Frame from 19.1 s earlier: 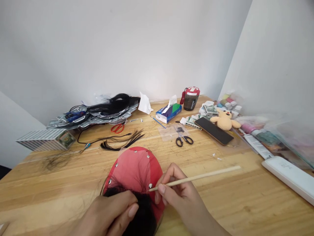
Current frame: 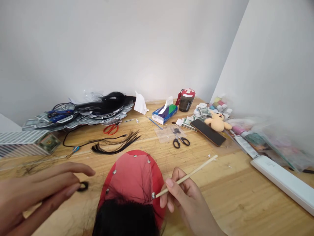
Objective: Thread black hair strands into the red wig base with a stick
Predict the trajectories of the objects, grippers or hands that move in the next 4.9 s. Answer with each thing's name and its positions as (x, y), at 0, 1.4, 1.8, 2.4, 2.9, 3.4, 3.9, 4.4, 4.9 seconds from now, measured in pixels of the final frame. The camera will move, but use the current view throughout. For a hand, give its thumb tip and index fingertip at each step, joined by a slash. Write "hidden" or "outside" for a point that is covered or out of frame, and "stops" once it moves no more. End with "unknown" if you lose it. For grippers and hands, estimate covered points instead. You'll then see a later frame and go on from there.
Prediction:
thin wooden stick: (186, 177) (223, 209) (218, 221) (222, 223) (196, 223) (181, 226) (170, 232) (182, 227) (182, 227)
right hand: (166, 175)/(173, 189) (168, 192)/(172, 201) (166, 198)/(170, 206) (165, 198)/(169, 208) (165, 202)/(171, 214) (163, 205)/(169, 219) (160, 214)/(160, 235) (167, 206)/(170, 217) (161, 206)/(169, 217)

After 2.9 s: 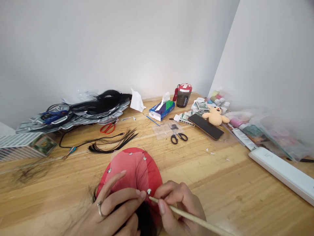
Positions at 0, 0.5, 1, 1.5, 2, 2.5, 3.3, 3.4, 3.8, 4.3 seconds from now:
thin wooden stick: (191, 218) (177, 221) (166, 227) (177, 222) (178, 222) (179, 222) (194, 178) (193, 178) (191, 177) (189, 175)
left hand: (138, 220)/(140, 221) (136, 217)/(139, 221) (141, 221)/(142, 224) (154, 228)/(149, 216) (135, 210)/(139, 219) (135, 211)/(139, 220) (148, 216)/(147, 206) (146, 214)/(145, 207) (146, 200)/(144, 203) (153, 205)/(157, 186)
right hand: (160, 198)/(166, 210) (159, 201)/(164, 215) (156, 209)/(156, 231) (163, 201)/(166, 212) (157, 202)/(164, 212) (158, 202)/(166, 212) (160, 179)/(164, 191) (160, 179)/(164, 191) (160, 178)/(165, 188) (160, 175)/(162, 188)

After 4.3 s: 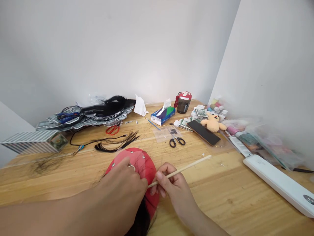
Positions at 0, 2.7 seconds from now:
left hand: (149, 199)/(153, 182) (140, 206)/(141, 207)
right hand: (155, 169)/(157, 182) (158, 175)/(160, 185)

